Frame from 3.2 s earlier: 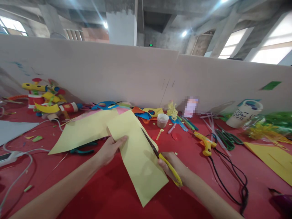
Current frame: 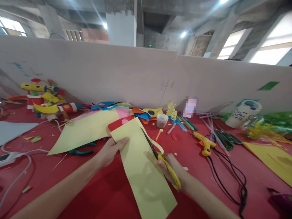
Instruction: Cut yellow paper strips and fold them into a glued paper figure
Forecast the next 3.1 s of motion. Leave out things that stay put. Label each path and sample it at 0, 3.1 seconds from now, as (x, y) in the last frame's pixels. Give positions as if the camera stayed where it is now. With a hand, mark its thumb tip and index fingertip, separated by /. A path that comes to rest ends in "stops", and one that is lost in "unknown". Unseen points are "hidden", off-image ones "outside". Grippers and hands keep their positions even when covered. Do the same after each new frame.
long pale yellow paper sheet: (141, 166) (144, 178)
narrow yellow paper strip: (158, 146) (168, 151)
left hand: (130, 139)/(133, 135) (133, 146)/(137, 143)
right hand: (156, 160)/(166, 167) (156, 161)/(153, 164)

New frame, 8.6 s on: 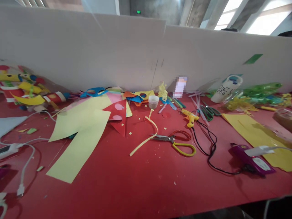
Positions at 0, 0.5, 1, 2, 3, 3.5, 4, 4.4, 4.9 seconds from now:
long pale yellow paper sheet: (82, 145) (82, 145) (83, 144) (90, 132) stops
scissors with yellow and red handles: (173, 141) (173, 141) (173, 141) (170, 139) (176, 127) stops
narrow yellow paper strip: (151, 137) (151, 137) (151, 137) (192, 142) (174, 137) (152, 134) (166, 149) stops
small yellow paper stick: (151, 113) (151, 113) (151, 113) (151, 113) (151, 113) (149, 112) (145, 115) (143, 118) (140, 118)
yellow hot glue gun: (190, 117) (190, 117) (190, 117) (190, 117) (190, 117) (190, 117) (198, 108) (204, 102) (158, 116)

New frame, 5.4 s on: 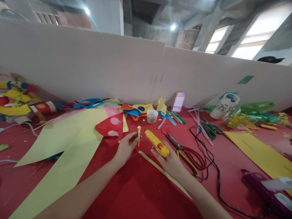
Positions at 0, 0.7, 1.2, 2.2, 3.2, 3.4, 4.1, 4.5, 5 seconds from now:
narrow yellow paper strip: (168, 176) (168, 176) (168, 176) (168, 176) (168, 176) (168, 176) (168, 176) (168, 176) (145, 156)
yellow hot glue gun: (157, 144) (155, 145) (156, 145) (157, 144) (157, 145) (158, 144) (203, 128) (192, 134) (190, 136)
right hand: (153, 149)/(153, 147) (153, 150)/(153, 149) (154, 150)/(155, 145) (155, 150)/(156, 148) (154, 150)/(157, 151) (155, 149)/(159, 152) (195, 131)/(196, 132) (190, 135)/(196, 141) (146, 157)/(144, 158)

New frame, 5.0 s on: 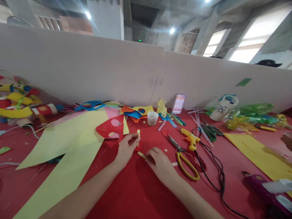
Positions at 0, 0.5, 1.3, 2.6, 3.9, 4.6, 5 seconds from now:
narrow yellow paper strip: (146, 158) (169, 160) (164, 161) (147, 139) (147, 138) (168, 159) (156, 169)
small yellow paper stick: (138, 137) (139, 138) (139, 139) (140, 140) (142, 138) (141, 134) (146, 137)
left hand: (140, 138)/(139, 136) (140, 138)/(140, 137) (141, 139)/(140, 137) (141, 139)/(141, 138) (142, 141)/(142, 136) (141, 139)/(140, 137) (143, 143)/(144, 141)
right hand: (147, 160)/(145, 160) (153, 139)/(154, 134) (146, 138)/(142, 136) (144, 137)/(141, 135) (144, 137)/(145, 137) (164, 148)/(158, 145) (159, 157)/(144, 157)

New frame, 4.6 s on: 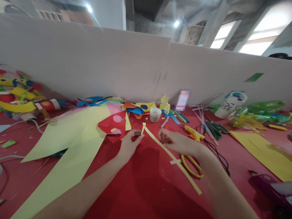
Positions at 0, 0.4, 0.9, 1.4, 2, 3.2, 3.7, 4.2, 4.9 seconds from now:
narrow yellow paper strip: (172, 156) (159, 165) (152, 127) (150, 133) (152, 135) (131, 149) (151, 139) (152, 143) (154, 138)
small yellow paper stick: (143, 130) (148, 133) (157, 145) (152, 136) (148, 133) (153, 145) (159, 147) (152, 140) (151, 139)
left hand: (143, 135)/(142, 133) (145, 139)/(146, 137) (152, 148)/(154, 144) (148, 142)/(150, 134) (146, 139)/(146, 131) (150, 148)/(151, 138) (152, 142)/(153, 140) (151, 146)/(150, 138) (151, 145)/(149, 135)
right hand: (166, 144)/(161, 141) (161, 153)/(146, 153) (156, 132)/(159, 136) (157, 131)/(155, 131) (158, 141)/(153, 137) (148, 145)/(149, 149) (155, 139)/(155, 135) (155, 136)/(147, 131) (160, 138)/(157, 139)

